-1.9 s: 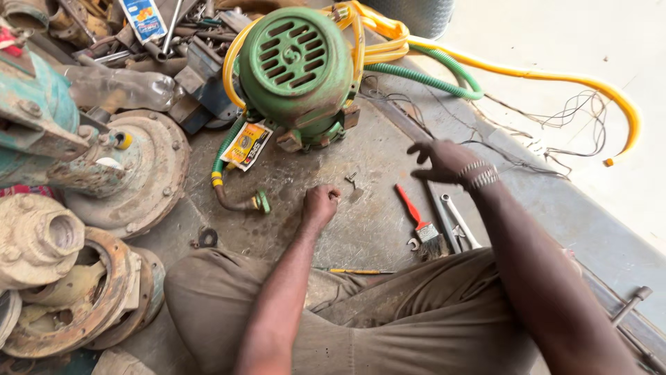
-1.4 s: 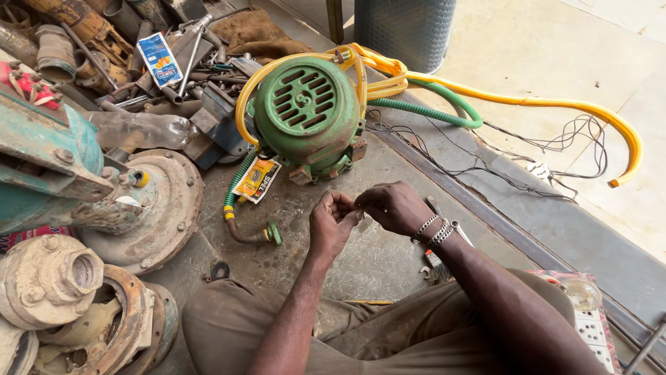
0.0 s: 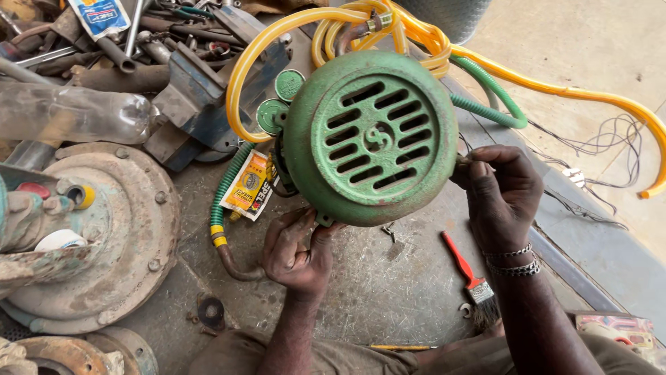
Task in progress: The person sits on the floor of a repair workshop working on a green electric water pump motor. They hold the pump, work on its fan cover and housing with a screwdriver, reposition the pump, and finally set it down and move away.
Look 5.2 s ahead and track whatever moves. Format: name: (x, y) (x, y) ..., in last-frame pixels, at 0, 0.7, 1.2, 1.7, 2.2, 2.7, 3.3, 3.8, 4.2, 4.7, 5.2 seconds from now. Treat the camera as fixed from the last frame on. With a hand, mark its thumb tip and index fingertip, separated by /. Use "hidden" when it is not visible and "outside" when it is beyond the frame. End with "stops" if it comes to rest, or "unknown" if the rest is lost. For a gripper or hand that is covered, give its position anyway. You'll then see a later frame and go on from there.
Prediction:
small metal screw: (463, 160) (443, 162) (438, 184) (441, 178) (444, 172) (441, 170) (443, 171) hidden hidden hidden hidden
left hand: (335, 219)/(313, 213) (317, 229)/(295, 229) (298, 237)/(279, 238) (295, 238)/(275, 241) (314, 227)/(291, 227) (329, 217)/(304, 213) (330, 221)/(306, 215) stops
right hand: (478, 166)/(474, 156) (453, 171)/(451, 159) (439, 202)/(443, 173) (423, 194)/(435, 176) (462, 183)/(460, 169) (447, 181)/(451, 169) (443, 180)/(449, 171) (444, 179)/(450, 166) (437, 179)/(443, 164) (437, 179)/(444, 162) (442, 178)/(449, 164)

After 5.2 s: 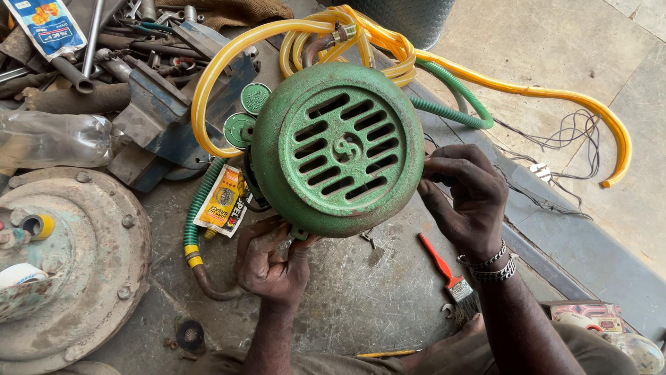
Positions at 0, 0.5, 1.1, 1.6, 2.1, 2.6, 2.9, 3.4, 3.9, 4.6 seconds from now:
left hand: (312, 234)/(286, 230) (313, 233)/(287, 229) (313, 233)/(286, 230) (311, 232)/(285, 228) (309, 233)/(283, 228) (307, 229)/(283, 223) (313, 224)/(288, 218) (322, 214)/(299, 203) (324, 208)/(309, 193) (321, 217)/(299, 201)
right hand: (418, 182)/(424, 168) (416, 185)/(423, 167) (417, 181)/(424, 165) (418, 182)/(422, 169) (416, 180)/(421, 168) (413, 176)/(422, 166) (428, 170)/(436, 177) (378, 229)/(377, 227) (340, 231)/(338, 228) (348, 217)/(333, 196)

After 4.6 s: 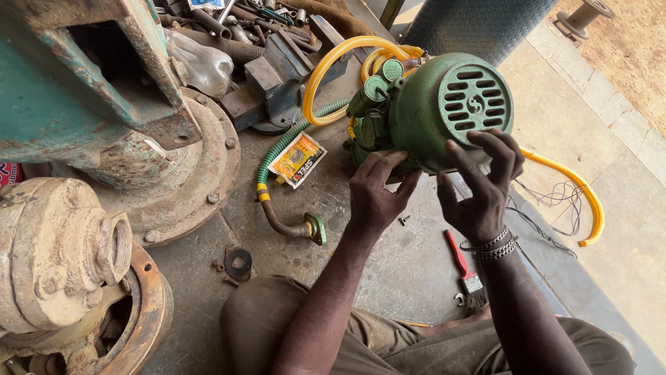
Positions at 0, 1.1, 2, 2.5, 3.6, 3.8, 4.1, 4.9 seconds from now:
right hand: (441, 171)/(445, 147) (462, 138)/(459, 105) stops

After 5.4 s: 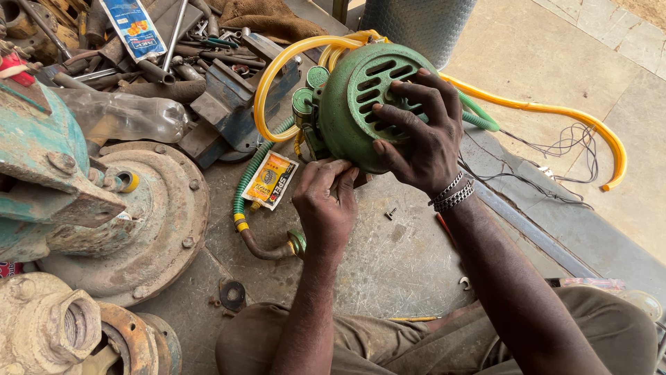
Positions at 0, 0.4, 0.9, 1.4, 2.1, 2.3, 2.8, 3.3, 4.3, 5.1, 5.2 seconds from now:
right hand: (371, 143)/(377, 109) (373, 141)/(379, 109) (373, 146)/(377, 111) (374, 145)/(379, 115) (373, 144)/(378, 114) (373, 143)/(379, 113) (372, 144)/(379, 113) (371, 145)/(376, 114) (367, 148)/(371, 115) (391, 217)/(383, 211) (392, 217)/(387, 215)

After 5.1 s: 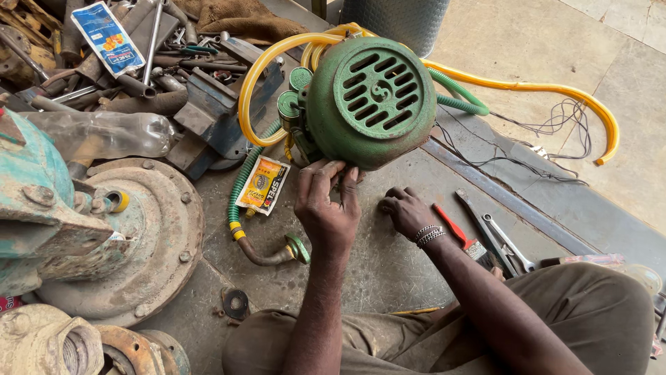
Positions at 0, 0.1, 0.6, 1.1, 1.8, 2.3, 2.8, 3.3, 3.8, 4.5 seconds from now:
left hand: (356, 170)/(341, 164) (355, 169)/(342, 164) (401, 208)/(395, 200) (372, 213)/(372, 209) (285, 102)/(279, 85) (291, 85)/(292, 70) (288, 90)/(287, 76) (281, 86)/(286, 78) (286, 86)/(287, 80) (289, 82)/(288, 77)
right hand: (392, 210)/(384, 204) (393, 209)/(387, 208) (440, 189)/(433, 180) (467, 161)/(461, 153) (431, 177)/(422, 167) (430, 183)/(419, 176) (434, 184)/(424, 177) stops

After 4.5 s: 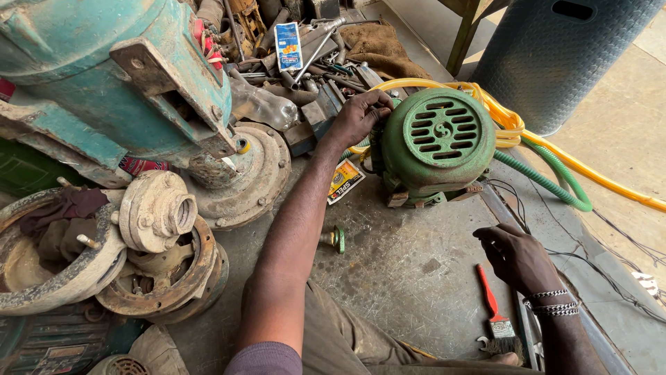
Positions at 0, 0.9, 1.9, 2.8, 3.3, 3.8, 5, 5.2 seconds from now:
left hand: (390, 111)/(391, 107) (385, 113)/(387, 109) (386, 111)/(392, 106) (383, 112)/(390, 107) (354, 112)/(363, 108) (358, 110)/(364, 106) (378, 113)/(389, 105) (381, 108)/(389, 81)

